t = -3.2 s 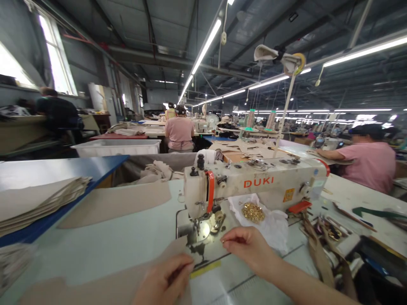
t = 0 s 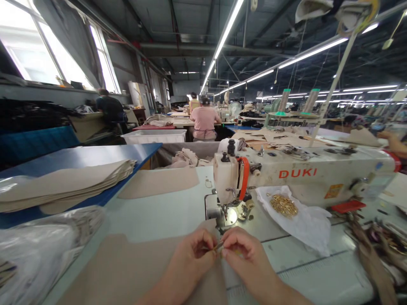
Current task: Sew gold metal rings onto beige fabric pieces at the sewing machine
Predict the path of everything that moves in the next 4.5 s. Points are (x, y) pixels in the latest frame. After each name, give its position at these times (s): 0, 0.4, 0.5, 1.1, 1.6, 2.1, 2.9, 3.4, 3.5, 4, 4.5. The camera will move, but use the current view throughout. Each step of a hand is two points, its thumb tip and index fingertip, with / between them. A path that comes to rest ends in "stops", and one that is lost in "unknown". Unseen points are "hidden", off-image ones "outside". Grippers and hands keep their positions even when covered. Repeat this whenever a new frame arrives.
beige fabric panel: (140, 273) (140, 273) (140, 273) (140, 273) (149, 285) (161, 282) (161, 280) (163, 275) (164, 273) (166, 267) (167, 268)
gold metal ring: (220, 248) (224, 244) (223, 245) (221, 249) (236, 245) (224, 233) (231, 237) hidden hidden hidden hidden
small beige fabric tab: (216, 249) (221, 247) (220, 247) (217, 250) (229, 248) (220, 235) hidden hidden hidden hidden hidden
left hand: (215, 255)/(210, 254) (222, 252)/(215, 248) (221, 251)/(216, 248) (213, 255)/(217, 254) (206, 252)/(211, 241) (216, 245)/(221, 238) (218, 233)/(222, 242) (220, 232)/(221, 242) (222, 233)/(221, 242) (224, 232)/(223, 240) (223, 231)/(224, 239)
right hand: (225, 252)/(226, 256) (226, 248)/(230, 252) (226, 250)/(230, 254) (225, 254)/(221, 257) (236, 250)/(236, 251) (223, 236)/(225, 238) (237, 245)/(232, 246) (229, 264)/(229, 259) (226, 264)/(225, 261) stops

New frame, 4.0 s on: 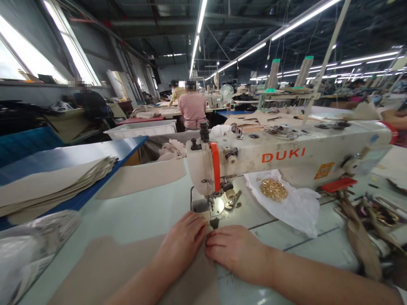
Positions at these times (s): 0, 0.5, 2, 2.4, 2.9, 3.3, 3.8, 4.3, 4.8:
beige fabric panel: (140, 271) (141, 272) (149, 249) (151, 246) (152, 243) (155, 239) (155, 242) (149, 249) (153, 239)
left hand: (207, 225)/(207, 233) (206, 225)/(207, 232) (210, 215)/(216, 217) (209, 215)/(215, 216) (209, 211)/(214, 214) (209, 209)/(213, 211) (208, 208)/(214, 211) (206, 219)/(214, 210) (207, 219)/(213, 207)
right hand: (209, 258)/(207, 258) (210, 257)/(209, 255) (216, 230)/(215, 229) (216, 222)/(216, 222) (215, 219)/(215, 218) (216, 217)/(215, 216) (215, 219)/(216, 218) (215, 235)/(214, 232) (215, 232)/(216, 230)

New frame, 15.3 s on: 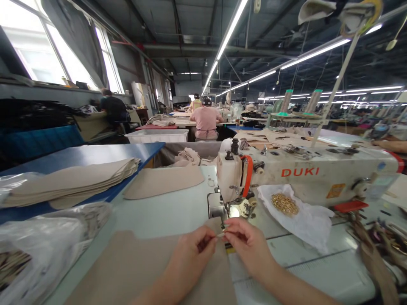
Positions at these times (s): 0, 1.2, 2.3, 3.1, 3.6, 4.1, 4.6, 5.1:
beige fabric panel: (148, 271) (148, 271) (148, 271) (148, 271) (148, 271) (156, 281) (157, 292) (165, 288)
gold metal ring: (223, 234) (222, 243) (225, 242) (223, 242) (222, 242) (233, 242) (221, 235) (222, 232)
small beige fabric tab: (218, 238) (217, 243) (220, 244) (218, 244) (218, 244) (227, 244) (218, 238) hidden
left hand: (215, 240)/(216, 248) (221, 240)/(218, 236) (220, 249)/(217, 249) (219, 247)/(213, 244) (217, 245)/(213, 245) (207, 250)/(214, 235) (214, 243)/(220, 244) (217, 238)/(221, 246)
right hand: (226, 235)/(223, 227) (223, 245)/(224, 245) (228, 246)/(228, 250) (227, 247)/(226, 250) (226, 244)/(222, 250) (235, 244)/(234, 247) (223, 240)/(222, 243) (224, 235)/(222, 240)

